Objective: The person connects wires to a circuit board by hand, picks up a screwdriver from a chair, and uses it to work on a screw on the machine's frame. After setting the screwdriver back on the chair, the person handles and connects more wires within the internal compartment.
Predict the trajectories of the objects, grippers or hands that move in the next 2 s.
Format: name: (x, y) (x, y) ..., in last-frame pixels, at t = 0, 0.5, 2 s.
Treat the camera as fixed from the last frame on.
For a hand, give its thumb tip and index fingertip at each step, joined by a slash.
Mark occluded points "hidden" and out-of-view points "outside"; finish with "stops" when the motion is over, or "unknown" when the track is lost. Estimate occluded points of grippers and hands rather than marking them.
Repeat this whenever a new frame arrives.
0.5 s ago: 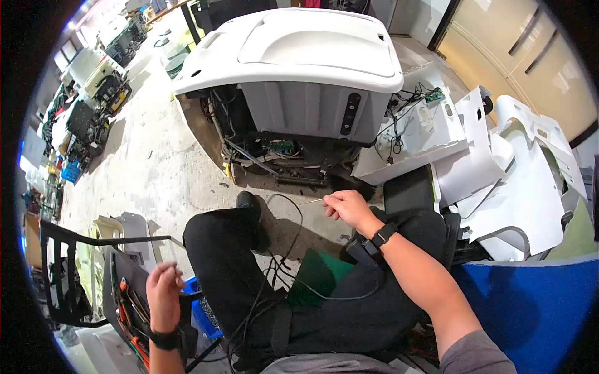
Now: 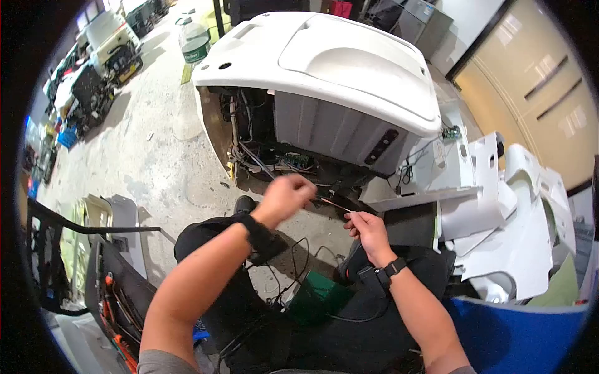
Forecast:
thin wire with connector: (334, 205) (320, 202) hidden
left hand: (313, 187)/(311, 192) (318, 193)/(317, 196) (307, 180)/(307, 180)
right hand: (352, 214)/(345, 219) (319, 206)/(320, 207) (311, 200)/(313, 202)

